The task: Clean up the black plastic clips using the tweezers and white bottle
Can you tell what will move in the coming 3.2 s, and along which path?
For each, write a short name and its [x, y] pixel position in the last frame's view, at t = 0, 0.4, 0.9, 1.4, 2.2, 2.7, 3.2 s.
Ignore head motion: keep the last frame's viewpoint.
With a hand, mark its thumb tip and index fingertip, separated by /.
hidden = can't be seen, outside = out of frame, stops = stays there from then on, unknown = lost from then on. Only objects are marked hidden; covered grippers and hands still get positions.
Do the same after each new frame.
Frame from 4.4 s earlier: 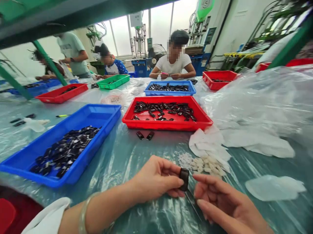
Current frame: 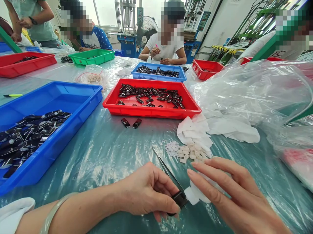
white squeeze bottle: [201, 190] [199, 189] [199, 188] [202, 192] [233, 163] [236, 168] [235, 166]
black plastic clip: [179, 201] [179, 203] [180, 204] [179, 202] [175, 180] [174, 186] [173, 183]
left hand: [183, 214]/[186, 209] [184, 216]/[187, 212] [185, 218]/[189, 213] [183, 215]/[189, 212] [181, 195]/[181, 185] [179, 195]/[180, 189] [178, 195]/[177, 188]
right hand: [214, 194]/[189, 176] [213, 197]/[188, 175] [211, 189]/[188, 172] [215, 191]/[191, 176] [213, 164]/[215, 152] [222, 166]/[224, 152] [215, 185]/[203, 178]

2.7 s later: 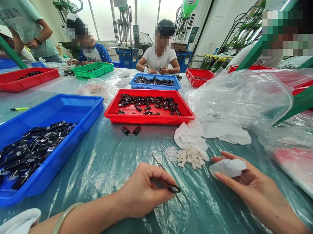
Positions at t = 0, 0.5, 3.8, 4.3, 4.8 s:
black plastic clip: [173, 189] [172, 187] [169, 196] [171, 196] [171, 197]
left hand: [177, 197]/[179, 191] [177, 197]/[176, 191] [172, 202]/[179, 204] [173, 206]/[177, 202] [173, 206]/[177, 202]
right hand: [217, 168]/[217, 154] [209, 185]/[198, 179] unknown

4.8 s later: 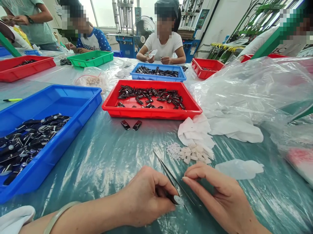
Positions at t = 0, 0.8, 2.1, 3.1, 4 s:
left hand: [175, 208]/[180, 203] [174, 208]/[179, 201] [174, 208]/[180, 204] [174, 208]/[186, 210] [175, 205]/[181, 209]
right hand: [188, 177]/[188, 183] [185, 167]/[179, 168] [189, 182]/[193, 198] [176, 195]/[183, 203] [175, 184]/[177, 191]

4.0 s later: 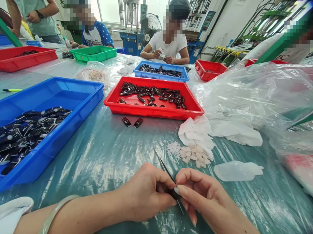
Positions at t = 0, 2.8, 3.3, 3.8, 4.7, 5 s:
black plastic clip: [126, 122] [126, 122] [138, 142] [158, 180] [161, 175] [161, 174]
left hand: [173, 202]/[179, 206] [58, 101]/[59, 90] [131, 127]/[131, 120] [154, 188]/[162, 177] [163, 169]/[162, 162] [162, 183]/[160, 170]

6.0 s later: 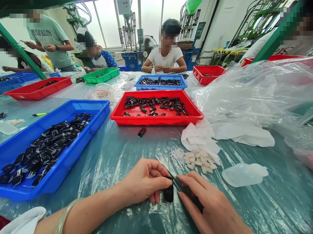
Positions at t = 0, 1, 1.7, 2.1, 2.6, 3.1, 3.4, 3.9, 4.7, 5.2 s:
white squeeze bottle: [244, 174] [244, 174] [204, 176] [196, 181] [195, 185] [195, 187] [196, 189] [198, 192] [195, 192] [193, 189]
black plastic clip: [168, 190] [166, 187] [172, 198] [172, 199] [174, 202] [173, 201] [174, 201] [173, 202] [173, 204] [175, 208]
left hand: [176, 181]/[169, 179] [177, 184]/[170, 182] [181, 215]/[179, 206] [179, 217]/[179, 211] [181, 219]/[178, 215] [182, 217]/[178, 214] [181, 217]/[178, 214] [181, 219]/[178, 215] [180, 221]/[177, 221] [181, 224]/[177, 224]

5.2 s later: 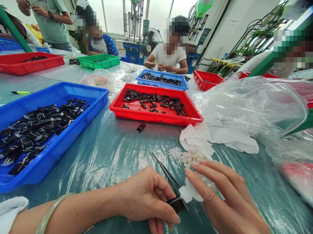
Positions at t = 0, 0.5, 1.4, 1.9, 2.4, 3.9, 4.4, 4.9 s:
white squeeze bottle: [196, 189] [197, 190] [208, 171] [245, 183] stops
black plastic clip: [176, 205] [177, 203] [172, 188] [170, 196] [172, 205] [165, 197] [165, 198] [163, 196]
left hand: [181, 222]/[176, 220] [181, 220]/[177, 219] [187, 206]/[175, 193] [179, 216]/[179, 202] [180, 221]/[181, 210] [175, 207]/[177, 208] [174, 209]/[176, 210] [171, 207]/[175, 209]
right hand: [210, 189]/[187, 173] [212, 185]/[188, 174] [199, 172]/[198, 155] [227, 181]/[229, 169] unknown

